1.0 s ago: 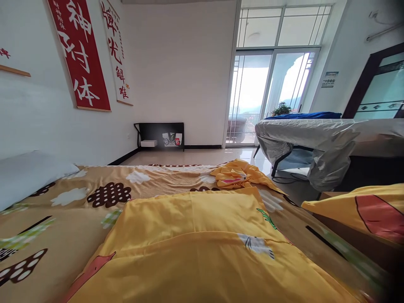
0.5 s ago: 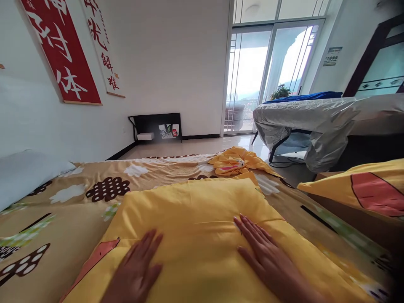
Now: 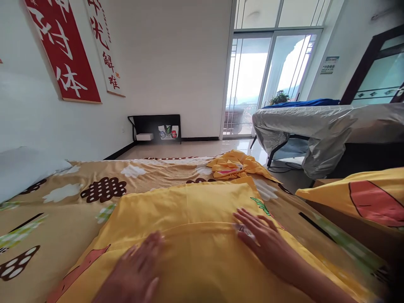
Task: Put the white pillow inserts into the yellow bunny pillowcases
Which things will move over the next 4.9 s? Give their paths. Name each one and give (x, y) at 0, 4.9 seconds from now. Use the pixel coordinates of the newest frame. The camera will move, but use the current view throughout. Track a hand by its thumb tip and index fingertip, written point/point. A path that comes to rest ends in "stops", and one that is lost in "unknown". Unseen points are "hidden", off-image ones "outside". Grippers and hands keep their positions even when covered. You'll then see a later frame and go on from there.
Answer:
pillow in yellow bunny pillowcase: (193, 240) (193, 217)
right hand: (241, 233)/(233, 215) (249, 164)/(246, 161)

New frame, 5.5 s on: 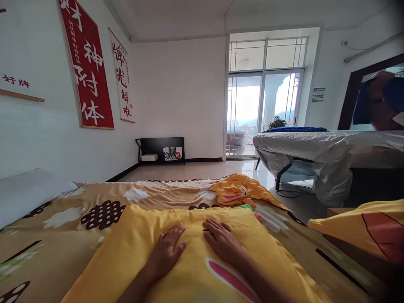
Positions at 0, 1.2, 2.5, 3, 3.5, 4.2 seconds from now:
pillow in yellow bunny pillowcase: (193, 257) (192, 273) (192, 279) (191, 279) (198, 275) (188, 269)
right hand: (206, 233)/(203, 224) (269, 257)/(260, 242) (267, 274)/(260, 249) outside/(270, 291) (235, 254)/(228, 232) (233, 216)/(232, 213)

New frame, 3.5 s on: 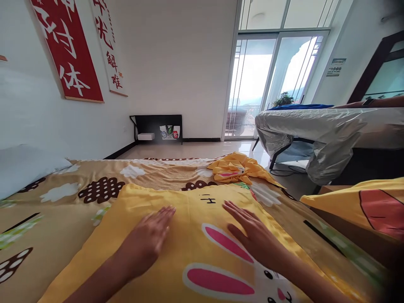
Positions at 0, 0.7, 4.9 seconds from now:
pillow in yellow bunny pillowcase: (193, 244) (184, 236) hidden
right hand: (230, 227)/(224, 207) (228, 192)/(228, 189) (233, 184)/(231, 183)

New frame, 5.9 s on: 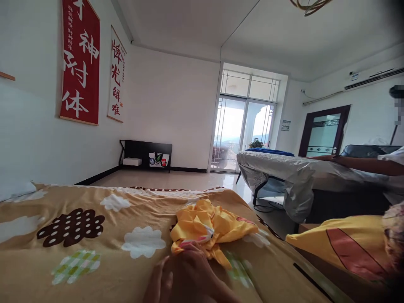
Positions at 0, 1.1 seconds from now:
empty yellow bunny pillowcase: (208, 227) (155, 256)
left hand: (167, 274)/(171, 256) (62, 260)/(61, 257)
right hand: (183, 261)/(175, 257) (213, 251)/(211, 254)

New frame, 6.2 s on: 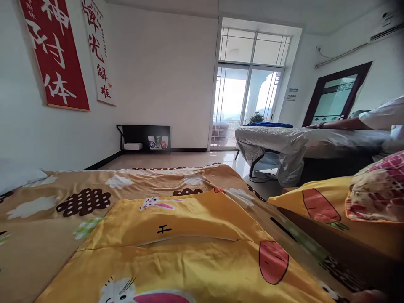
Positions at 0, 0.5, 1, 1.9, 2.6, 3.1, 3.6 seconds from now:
empty yellow bunny pillowcase: (180, 252) (180, 252) (174, 237) (180, 241) (182, 240) (179, 242) (180, 244)

